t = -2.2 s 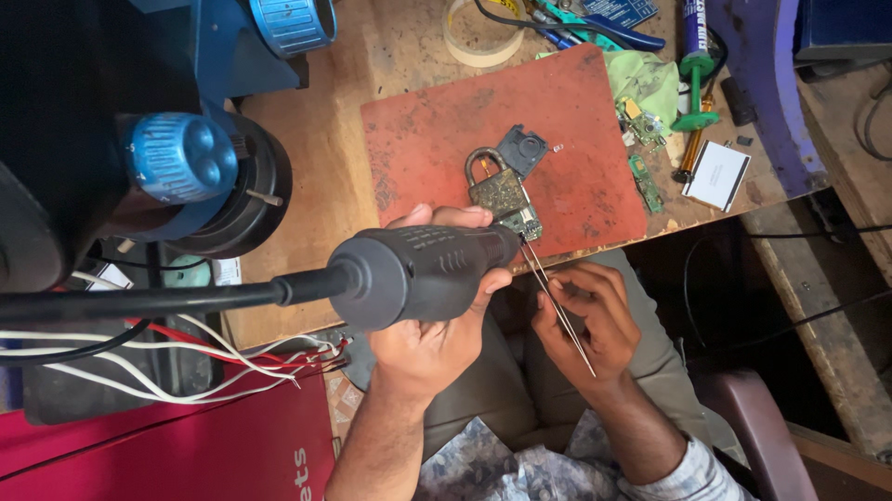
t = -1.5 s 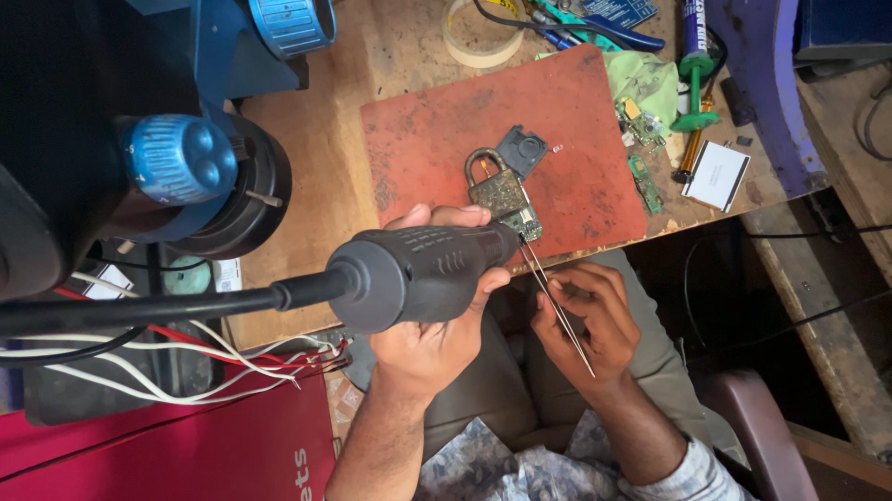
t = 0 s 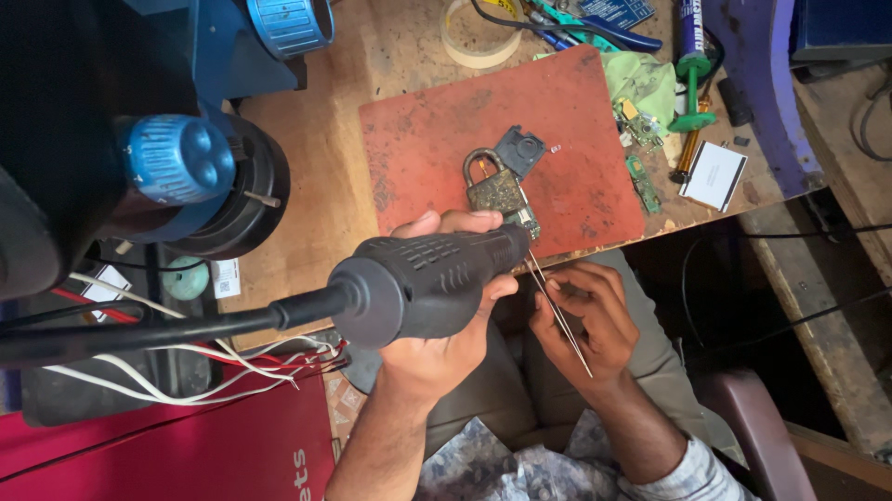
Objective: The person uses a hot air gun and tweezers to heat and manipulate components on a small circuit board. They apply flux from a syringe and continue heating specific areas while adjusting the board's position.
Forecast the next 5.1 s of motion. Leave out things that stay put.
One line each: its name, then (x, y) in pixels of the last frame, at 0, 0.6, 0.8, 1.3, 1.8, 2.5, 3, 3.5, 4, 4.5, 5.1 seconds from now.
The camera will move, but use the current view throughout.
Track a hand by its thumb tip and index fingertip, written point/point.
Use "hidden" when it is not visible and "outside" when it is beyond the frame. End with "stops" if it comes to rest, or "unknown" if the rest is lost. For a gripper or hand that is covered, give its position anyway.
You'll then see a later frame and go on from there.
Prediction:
black hot air gun: (429, 283) (421, 278) (418, 281) (424, 278) (431, 281) (421, 276) (424, 273) (426, 273) (398, 284) (408, 270) (406, 274)
left hand: (511, 276)/(432, 218) (502, 272)/(424, 214) (501, 270)/(420, 214) (506, 271)/(424, 212) (511, 274)/(430, 215) (501, 267)/(420, 212) (505, 266)/(426, 211) (507, 266)/(427, 209) (494, 282)/(411, 221) (495, 274)/(415, 207) (498, 275)/(414, 211)

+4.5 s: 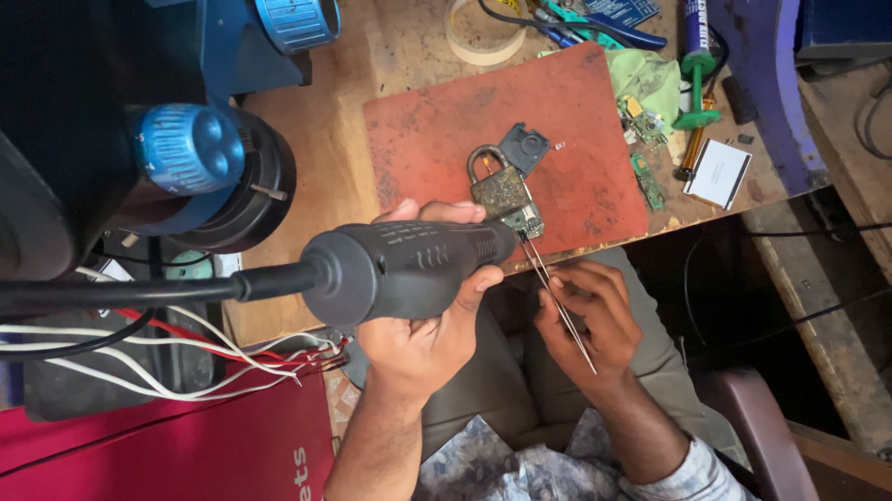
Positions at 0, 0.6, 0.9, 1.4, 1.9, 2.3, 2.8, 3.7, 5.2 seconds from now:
black hot air gun: (408, 269) (407, 272) (405, 273) (408, 276) (423, 276) (433, 281) (419, 280) (418, 276) (355, 338)
metal tweezers: (559, 305) (557, 304) (558, 304) (557, 303) (558, 305) (560, 308) (556, 302) (556, 303) (659, 259)
left hand: (495, 272)/(415, 205) (498, 273)/(415, 209) (497, 274)/(412, 208) (496, 276)/(414, 208) (508, 275)/(425, 209) (520, 276)/(435, 210) (503, 266)/(419, 211) (504, 272)/(419, 210) (475, 315)/(383, 258)
right hand: (541, 291)/(560, 289) (542, 291)/(558, 275) (541, 289)/(560, 281) (542, 289)/(558, 280) (541, 288)/(557, 284) (539, 289)/(557, 284) (539, 290)/(557, 285) (538, 289)/(556, 287) (638, 225)/(647, 225)

